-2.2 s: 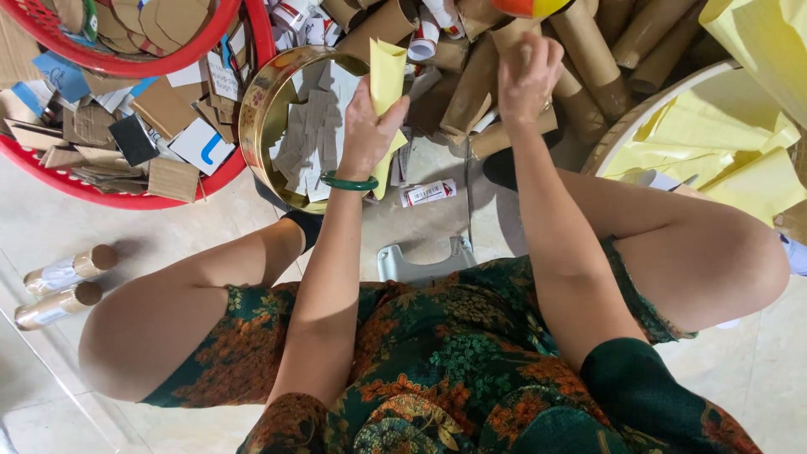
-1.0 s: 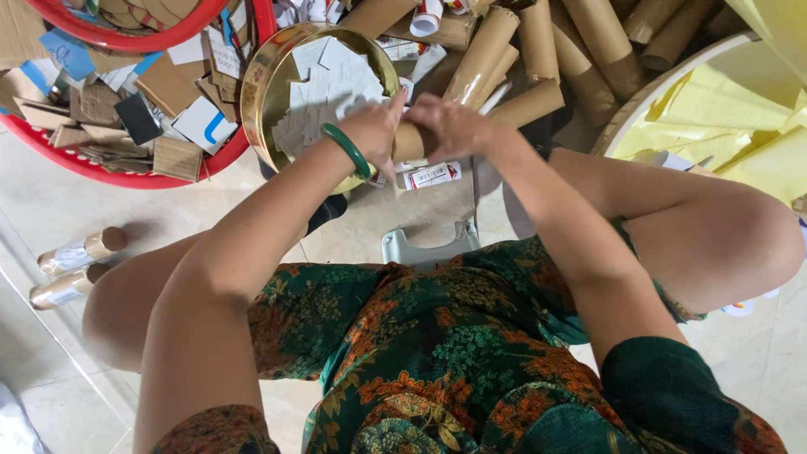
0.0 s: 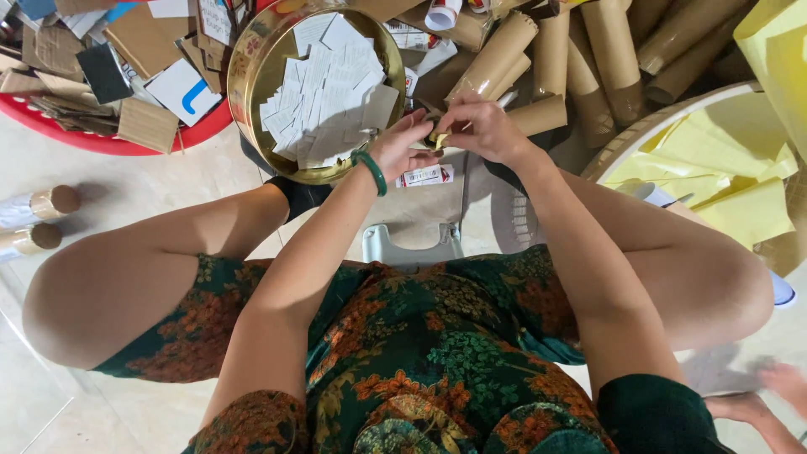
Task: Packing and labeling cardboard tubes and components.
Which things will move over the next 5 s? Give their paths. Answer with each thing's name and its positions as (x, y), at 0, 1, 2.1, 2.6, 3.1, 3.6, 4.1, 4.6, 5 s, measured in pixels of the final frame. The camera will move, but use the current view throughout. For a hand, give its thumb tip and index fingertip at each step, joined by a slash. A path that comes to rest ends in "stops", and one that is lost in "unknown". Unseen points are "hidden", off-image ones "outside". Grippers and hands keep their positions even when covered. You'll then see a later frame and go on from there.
rolled yellow paper: (438, 139) (429, 137) hidden (455, 144) (455, 144) hidden hidden hidden hidden
orange tape dispenser: hidden hidden hidden outside (565, 61) (542, 104) (534, 118) (525, 127) (509, 139)
left hand: (428, 123)/(427, 114) (425, 139)/(429, 117) (427, 137)/(428, 115) unknown

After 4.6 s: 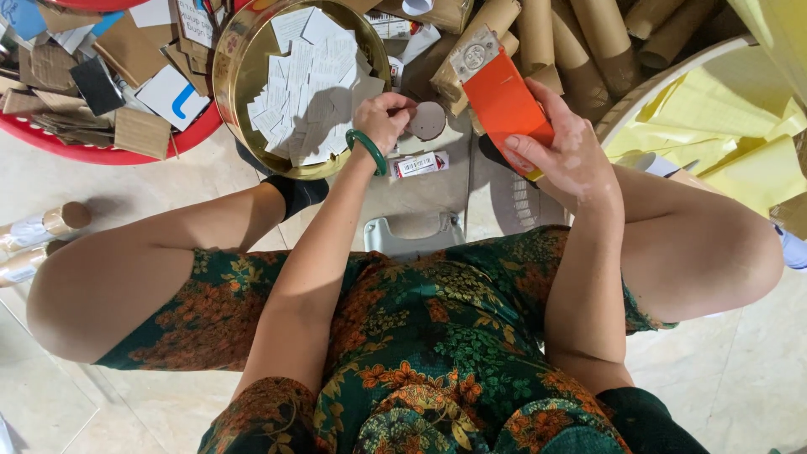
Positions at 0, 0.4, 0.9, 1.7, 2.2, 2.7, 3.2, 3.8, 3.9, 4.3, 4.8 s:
orange tape dispenser: (502, 98) (474, 116) (472, 113) (466, 127) (472, 132) (478, 117) (461, 126) (456, 111) (461, 122) (502, 119) (452, 126)
left hand: (412, 111)/(413, 107) (402, 75)/(414, 80) (392, 80)/(400, 79) (393, 110)/(390, 105) (440, 125)/(405, 93) (416, 147)/(426, 88) (391, 84)/(410, 83) (370, 71)/(403, 78) (383, 88)/(401, 89) (376, 116)/(377, 119) (395, 109)/(388, 99)
right hand: (506, 138)/(529, 82) (506, 144)/(510, 91) (535, 125)/(521, 81) (483, 144)/(483, 102) (484, 148)/(484, 109) (516, 137)/(504, 127) (525, 131)/(499, 85) (508, 123)/(484, 78) (513, 134)/(489, 85) (530, 133)/(520, 91) (479, 141)/(478, 102)

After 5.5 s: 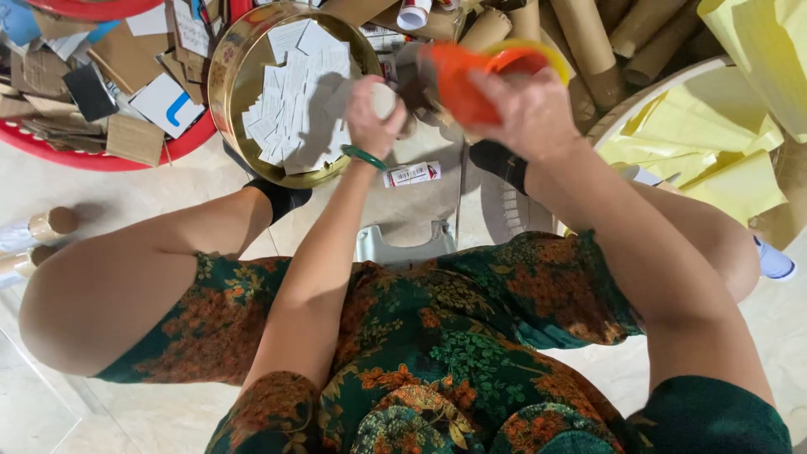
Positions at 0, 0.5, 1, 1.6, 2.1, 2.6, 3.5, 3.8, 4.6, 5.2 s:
brown cardboard tube: (390, 111) (412, 85) (394, 58) (356, 26) (354, 39) (387, 37) hidden hidden hidden (389, 16)
orange tape dispenser: (477, 82) outside outside stops
round cardboard cap: (381, 100) (369, 38) outside outside (346, 2) (389, 18) hidden hidden hidden (391, 7)
white barcode shipping label: hidden hidden hidden hidden hidden (423, 60) outside outside (419, 12) (489, 3)
left hand: (402, 105)/(385, 81) (384, 37)/(374, 14) outside outside (377, 29)/outside (395, 52)/(362, 7) outside outside (423, 27)/outside (441, 31)/(437, 26)

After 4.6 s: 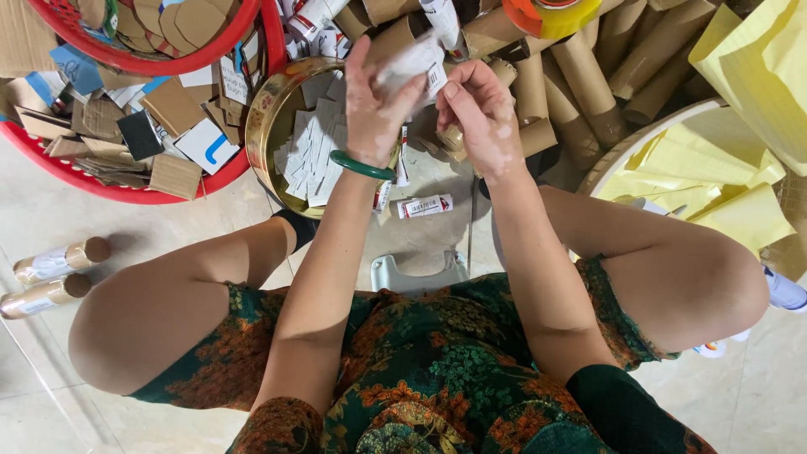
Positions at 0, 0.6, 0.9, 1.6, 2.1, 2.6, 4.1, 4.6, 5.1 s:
brown cardboard tube: hidden (386, 74) (386, 74) (386, 86) (386, 92) (430, 74) (463, 78) (446, 100) (481, 80)
round cardboard cap: hidden (387, 67) (387, 67) (390, 67) (391, 67) hidden (489, 5) (456, 26) (540, 24)
white barcode shipping label: (414, 69) (475, 60) (466, 63) (425, 66) (495, 56) (471, 93) (452, 95) (441, 121) (470, 84)
white label backing paper: hidden hidden (428, 85) (382, 41) hidden hidden hidden hidden hidden
left hand: (417, 81)/(375, 39) (433, 85)/(429, 81) (419, 84)/(416, 81) (378, 66)/(379, 65) (396, 118)/(359, 90) (403, 81)/(422, 62) (437, 93)/(451, 84) (461, 117)/(449, 81) (448, 114)/(452, 86)
right hand: (448, 86)/(450, 88) (444, 86)/(447, 90) (447, 88)/(451, 88) (460, 75)/(455, 69) (523, 56)/(536, 40) (491, 78)/(503, 64) (453, 90)/(464, 47) (459, 82)/(468, 35) (544, 30)/(545, 13)

